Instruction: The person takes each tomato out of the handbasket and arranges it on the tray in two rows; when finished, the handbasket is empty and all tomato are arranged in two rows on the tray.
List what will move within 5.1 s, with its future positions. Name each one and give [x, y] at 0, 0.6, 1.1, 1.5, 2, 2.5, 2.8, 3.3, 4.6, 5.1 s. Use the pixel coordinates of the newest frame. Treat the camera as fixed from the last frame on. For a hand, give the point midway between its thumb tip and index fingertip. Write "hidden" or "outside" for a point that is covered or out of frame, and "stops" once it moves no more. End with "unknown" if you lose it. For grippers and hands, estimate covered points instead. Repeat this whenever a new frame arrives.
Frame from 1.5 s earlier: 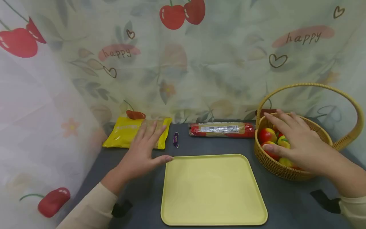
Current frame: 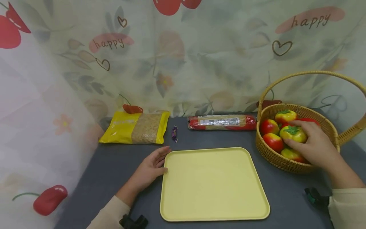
red-yellow tomato: [293, 134] [298, 132] [286, 127] [263, 134] [228, 154] [202, 163] [192, 161] [181, 157] stops
right hand: [283, 130] [285, 127] [278, 124] [255, 132] [223, 151] [198, 160] [188, 159] [178, 155] [188, 149] [225, 133]

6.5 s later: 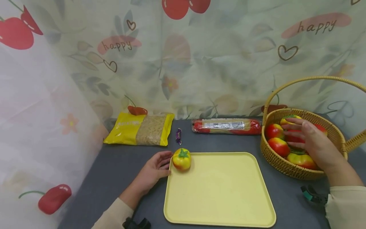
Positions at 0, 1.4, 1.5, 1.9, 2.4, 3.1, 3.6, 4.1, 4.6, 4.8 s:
red-yellow tomato: [278, 147] [277, 141] [277, 141] [278, 137] [283, 132] [275, 133] [256, 138] [241, 148] [226, 154] [221, 155]
right hand: [287, 122] [271, 139] [271, 138] [274, 132] [280, 128] [268, 129] [250, 136] [234, 147] [221, 152] [216, 153]

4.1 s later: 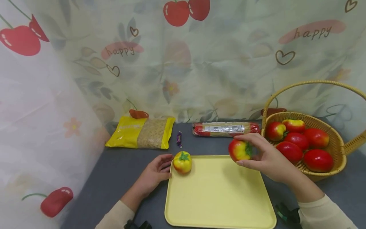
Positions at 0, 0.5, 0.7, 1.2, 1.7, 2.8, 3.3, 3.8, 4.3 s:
red-yellow tomato: [241, 150] [226, 156] [221, 157] [210, 161] [202, 161] [199, 160] stops
right hand: [234, 149] [221, 154] [217, 155] [204, 158] [198, 157] [197, 157] [208, 153] [235, 149] [274, 132]

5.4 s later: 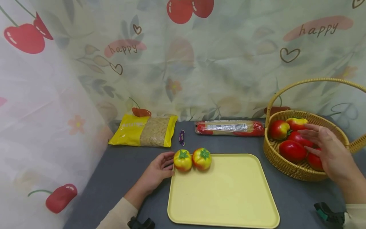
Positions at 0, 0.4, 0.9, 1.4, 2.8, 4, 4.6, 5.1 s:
red-yellow tomato: [292, 151] [285, 147] [280, 146] [281, 146] [282, 141] [243, 148] [229, 152] [224, 158]
right hand: [301, 127] [289, 130] [277, 139] [278, 142] [276, 135] [236, 147] [223, 149] [217, 155]

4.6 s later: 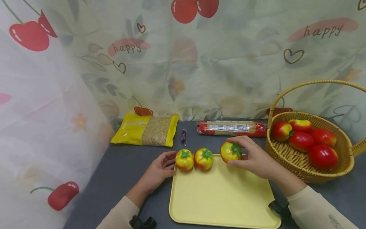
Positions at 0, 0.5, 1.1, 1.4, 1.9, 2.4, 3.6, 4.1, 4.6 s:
red-yellow tomato: [231, 152] [226, 158] stops
right hand: [225, 150] [219, 155] [217, 155] [217, 155] [223, 148] [243, 135] [310, 124] [329, 124] unknown

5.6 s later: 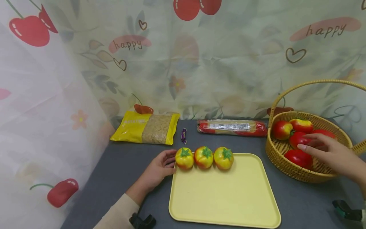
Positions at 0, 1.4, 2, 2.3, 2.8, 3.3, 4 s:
red-yellow tomato: [299, 159] [307, 142] [296, 145] [287, 143] [272, 146] [257, 155] [249, 160]
right hand: [297, 141] [301, 138] [285, 140] [278, 140] [265, 145] [251, 153] [243, 156]

